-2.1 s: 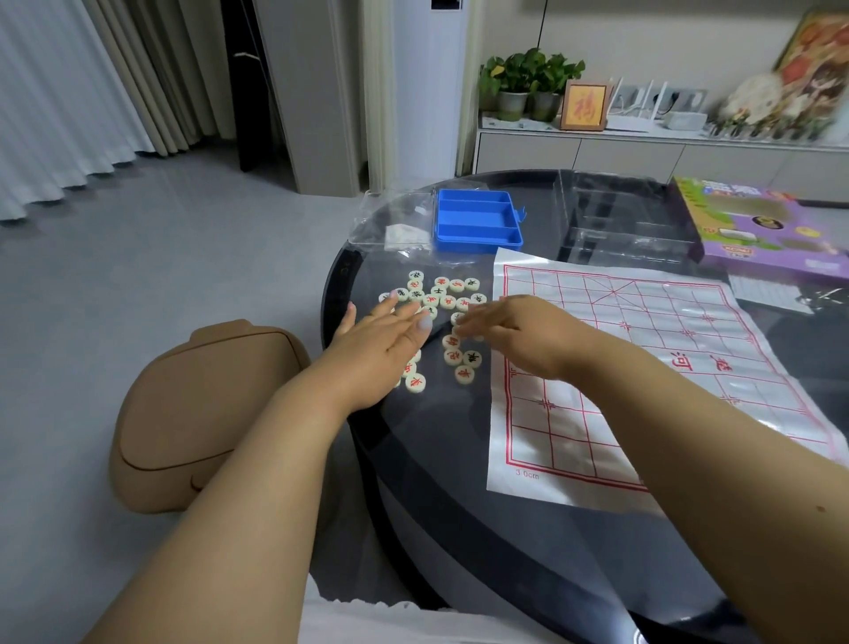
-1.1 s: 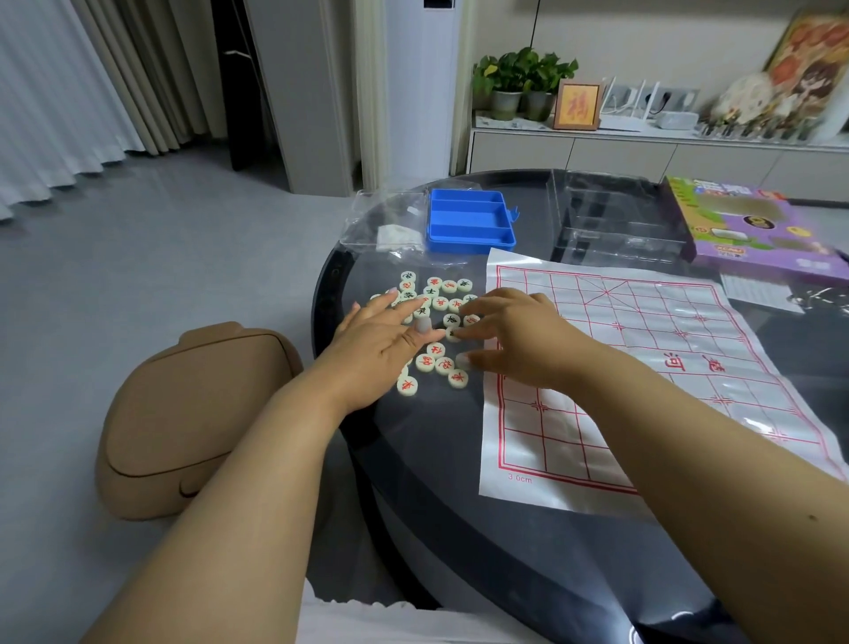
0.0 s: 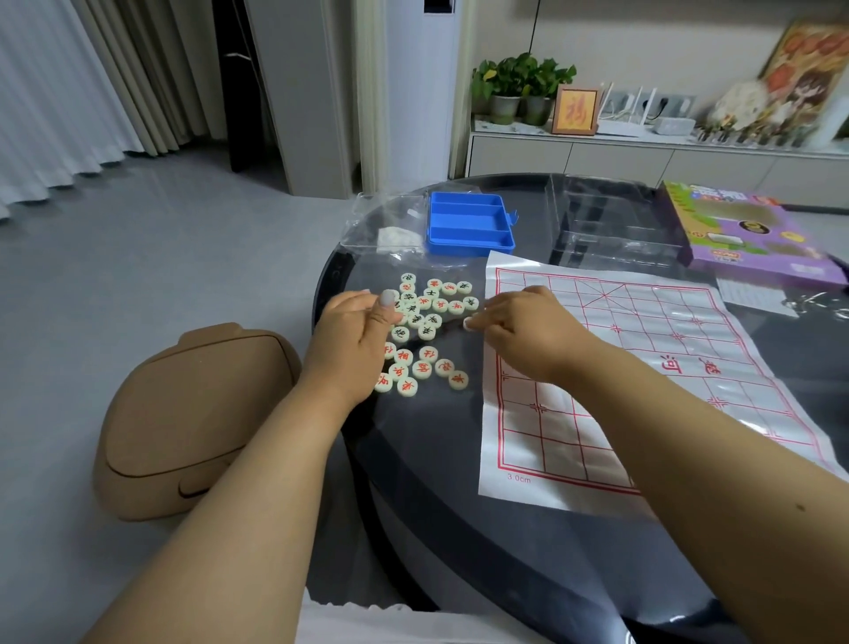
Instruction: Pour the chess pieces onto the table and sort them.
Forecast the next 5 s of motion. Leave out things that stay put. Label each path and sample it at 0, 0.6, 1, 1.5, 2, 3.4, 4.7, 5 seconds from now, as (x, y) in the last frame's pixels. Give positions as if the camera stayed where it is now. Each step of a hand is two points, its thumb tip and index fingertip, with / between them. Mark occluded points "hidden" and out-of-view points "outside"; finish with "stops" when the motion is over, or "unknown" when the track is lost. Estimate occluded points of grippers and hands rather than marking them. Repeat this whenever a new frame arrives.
left hand: (383, 292)/(401, 312) (379, 290)/(401, 308) (400, 302)/(425, 311) (424, 315)/(422, 294) (353, 292)/(400, 319) (426, 298)/(429, 299) (343, 265)/(376, 282) (358, 278)/(375, 297)
right hand: (486, 315)/(461, 322) (441, 308)/(412, 292) (461, 312)/(433, 290) (469, 312)/(452, 307) (462, 299)/(446, 278) (470, 305)/(455, 294) (402, 276)/(392, 265) (418, 261)/(419, 254)

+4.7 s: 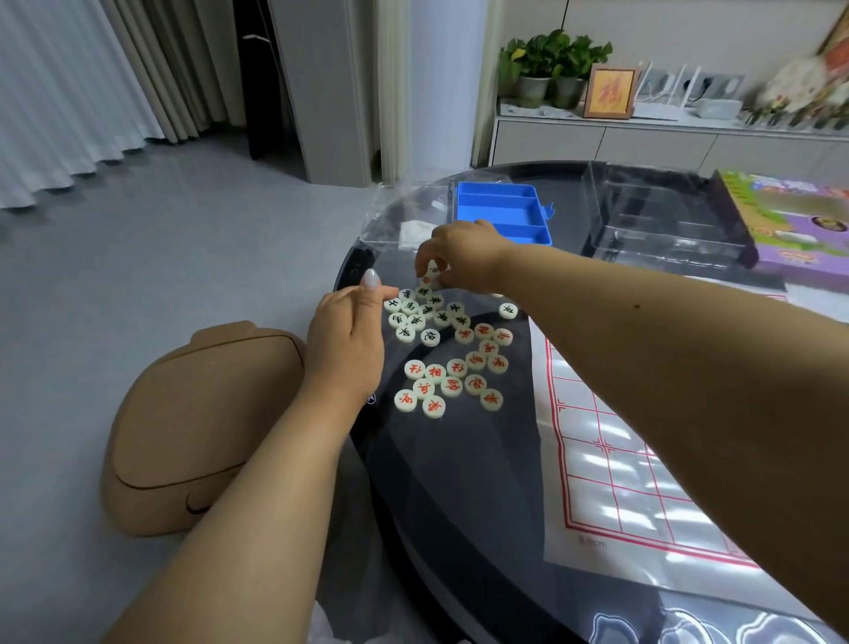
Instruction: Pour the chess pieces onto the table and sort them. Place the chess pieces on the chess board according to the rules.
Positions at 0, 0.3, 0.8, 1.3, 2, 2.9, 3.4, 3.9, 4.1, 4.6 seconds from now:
pair of red-marked chess pieces: (419, 404) (419, 404) (419, 404) (416, 410) (438, 403) (416, 389) (416, 395) (553, 406) (630, 445) (619, 467)
pair of red-marked chess pieces: hidden hidden hidden (482, 390) (484, 398) (476, 409) (475, 409) (628, 400) (676, 451) (685, 470)
left hand: (363, 269)/(399, 286) (379, 283)/(397, 302) (432, 420)/(407, 384) (430, 410)/(420, 397) (453, 407)/(444, 388) (421, 398)/(428, 380) (425, 400)/(432, 383) (568, 420)/(574, 390) (650, 458)/(655, 429) (650, 479)/(615, 435)
right hand: (426, 276)/(415, 264) (445, 262)/(446, 253) (518, 384)/(510, 365) (489, 396)/(492, 385) (505, 379)/(514, 397) (473, 430)/(474, 379) (474, 415)/(461, 399) (616, 407)/(619, 381) (682, 458)/(673, 440) (708, 469)/(704, 438)

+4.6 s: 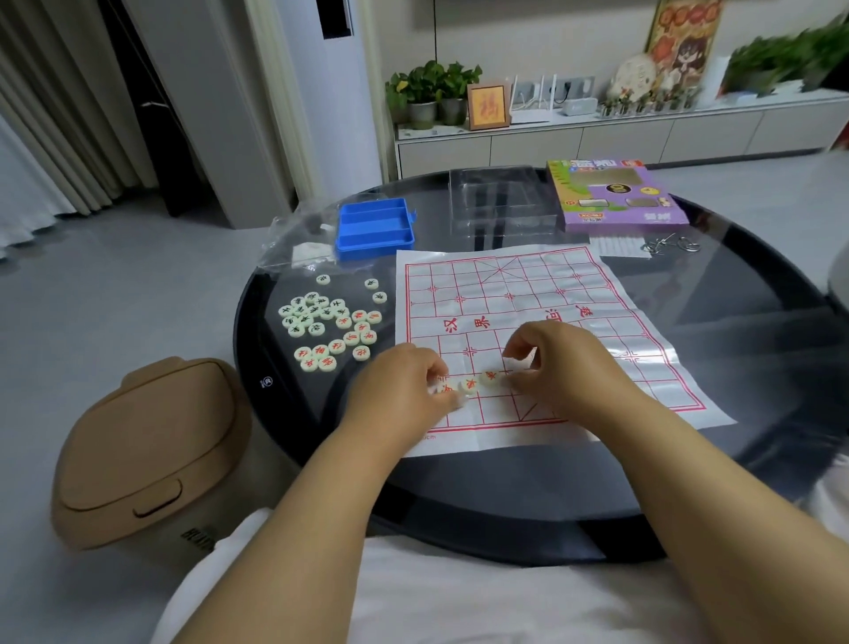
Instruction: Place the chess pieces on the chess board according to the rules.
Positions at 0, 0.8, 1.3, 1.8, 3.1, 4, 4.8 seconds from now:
pair of red-marked chess pieces: hidden hidden (322, 384) (324, 380) (445, 367) stops
pair of red-marked chess pieces: hidden hidden (354, 374) (351, 376) hidden (504, 357) (504, 357)
pair of red-marked chess pieces: hidden hidden hidden hidden (308, 358) (314, 369) (328, 365)
left hand: (467, 386)/(446, 364) (348, 385)/(328, 347) (339, 388)/(330, 370) (333, 378)/(326, 368) (433, 333)/(420, 323) (316, 363)/(319, 355) (330, 359)/(332, 356)
right hand: (503, 370)/(501, 351) (366, 381)/(351, 344) (347, 379)/(345, 365) (344, 377)/(348, 362) (468, 334)/(463, 325) (349, 366)/(333, 337) (350, 351)/(356, 333)

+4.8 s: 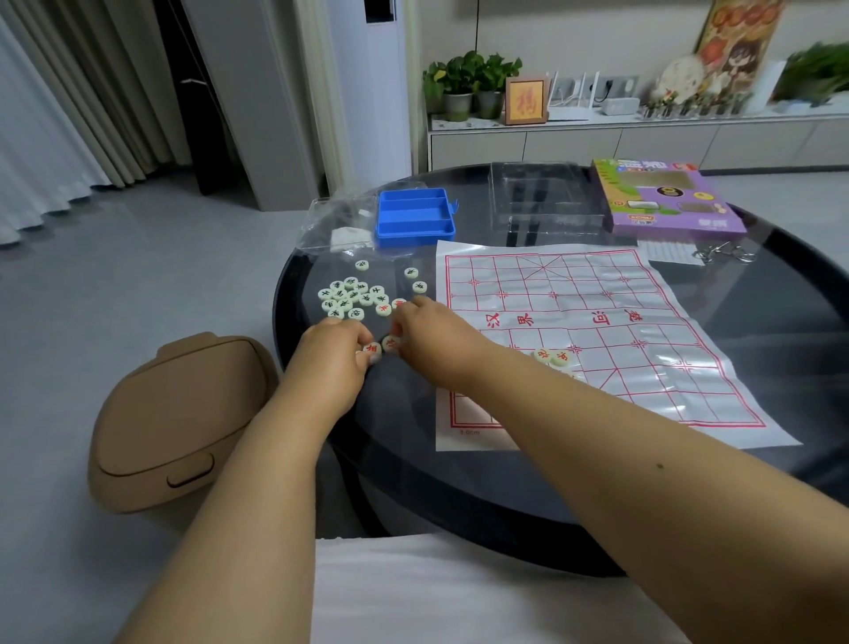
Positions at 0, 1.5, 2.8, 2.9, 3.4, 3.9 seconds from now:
pair of red-marked chess pieces: (370, 351) (505, 348) stops
pair of red-marked chess pieces: hidden hidden (379, 339) (379, 339) (454, 343) hidden
pair of red-marked chess pieces: hidden hidden (397, 326) (397, 328) (495, 323) (586, 400)
left hand: (371, 345)/(373, 342) (406, 297)/(410, 298) (385, 337)/(383, 323) (386, 338)/(380, 324) (475, 345)/(465, 330) (572, 398)/(558, 359)
right hand: (392, 338)/(398, 321) (533, 344)/(508, 330) (399, 326)/(391, 312) (399, 325)/(391, 314) (494, 326)/(485, 311) (596, 394)/(578, 362)

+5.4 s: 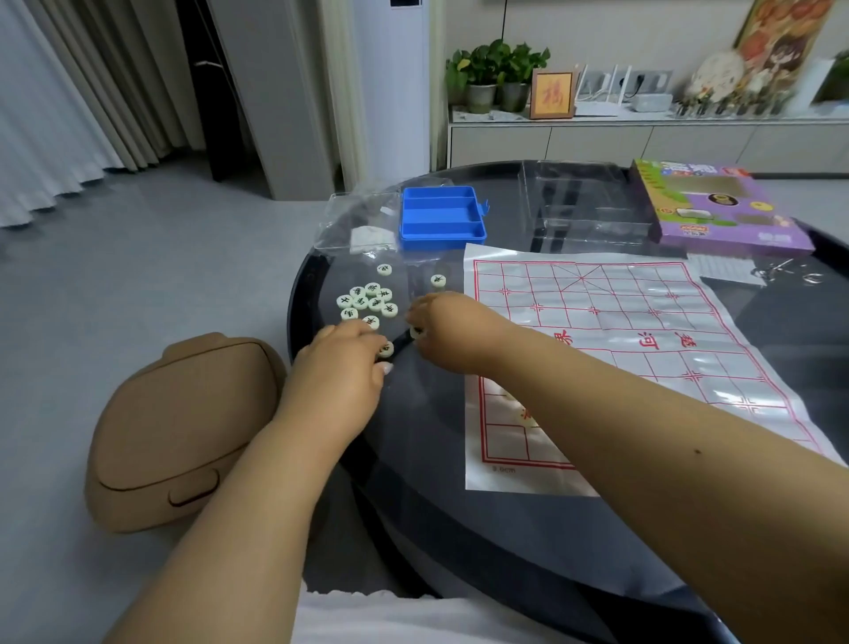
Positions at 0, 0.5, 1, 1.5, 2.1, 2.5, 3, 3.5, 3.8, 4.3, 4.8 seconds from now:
pair of black-marked chess pieces: (383, 349) (380, 347) (448, 305) (535, 305) stops
pair of black-marked chess pieces: (417, 331) (409, 327) (483, 289) (563, 303) (567, 307) stops
pair of black-marked chess pieces: hidden hidden hidden hidden (367, 322) (373, 326) (384, 326) (459, 284) (524, 276) (521, 283) (519, 290)
pair of black-marked chess pieces: hidden hidden hidden (444, 287) (445, 288) (432, 298) (417, 310) (512, 267) (575, 278) (577, 285) (578, 292)
left hand: (385, 356)/(383, 332) (388, 349)/(379, 340) (460, 304)/(447, 294) (549, 302)/(530, 293) (365, 318)/(355, 292) (378, 336)/(366, 313) (394, 329)/(382, 321) (472, 280)/(459, 274) (535, 272)/(517, 261) (409, 263)/(415, 266) (354, 319)/(362, 295)
right hand: (420, 336)/(420, 331) (405, 330)/(407, 311) (481, 291)/(478, 278) (564, 306)/(559, 292) (456, 291)/(441, 268) (436, 309)/(419, 298) (410, 312)/(413, 297) (505, 270)/(504, 263) (573, 282)/(569, 270) (510, 265)/(499, 262) (395, 315)/(372, 292)

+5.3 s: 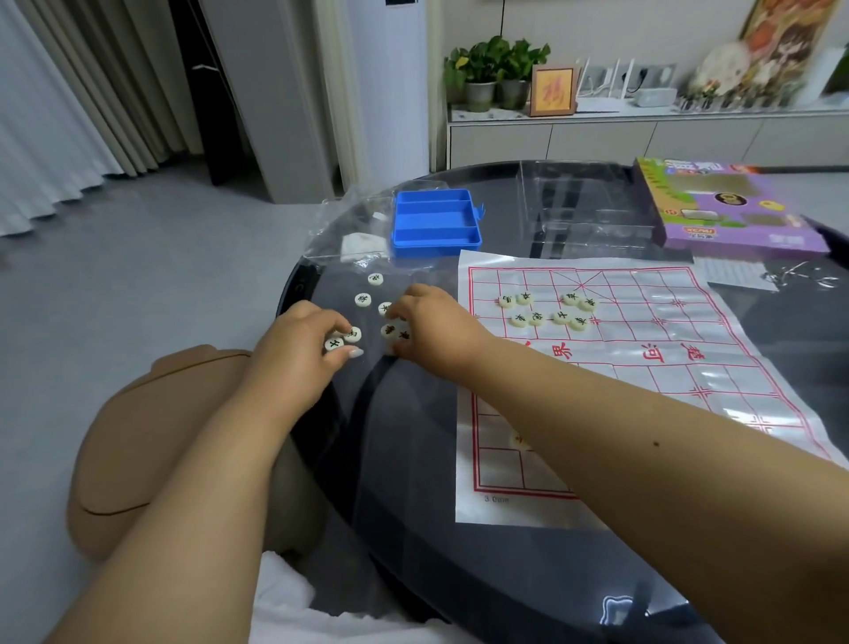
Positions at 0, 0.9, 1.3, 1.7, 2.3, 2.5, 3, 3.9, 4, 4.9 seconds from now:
pair of black-marked chess pieces: (342, 340) (362, 341) (363, 343) (367, 341) (547, 274) (553, 279) (552, 281) stops
pair of black-marked chess pieces: (397, 333) (400, 341) (400, 345) (406, 343) (618, 290) (626, 292) (627, 304) stops
pair of black-marked chess pieces: hidden hidden hidden hidden (354, 311) (354, 311) (351, 315) (346, 322) (347, 323) (416, 296)
pair of black-marked chess pieces: hidden hidden hidden hidden (381, 294) (381, 294) (382, 297) (385, 302) (386, 303) (456, 282)
left hand: (355, 347)/(349, 328) (374, 343)/(373, 328) (374, 347)/(374, 338) (376, 340)/(370, 338) (557, 271)/(542, 265) (565, 275)/(548, 269) (421, 256)/(421, 262) (363, 326)/(334, 300) (367, 323)/(342, 307) (427, 294)/(416, 293)
right hand: (385, 344)/(386, 311) (396, 341)/(395, 329) (395, 343)/(393, 331) (403, 339)/(403, 327) (608, 294)/(608, 289) (625, 292)/(621, 277) (515, 272)/(515, 259) (384, 317)/(378, 275) (373, 315)/(389, 273) (452, 280)/(445, 265)

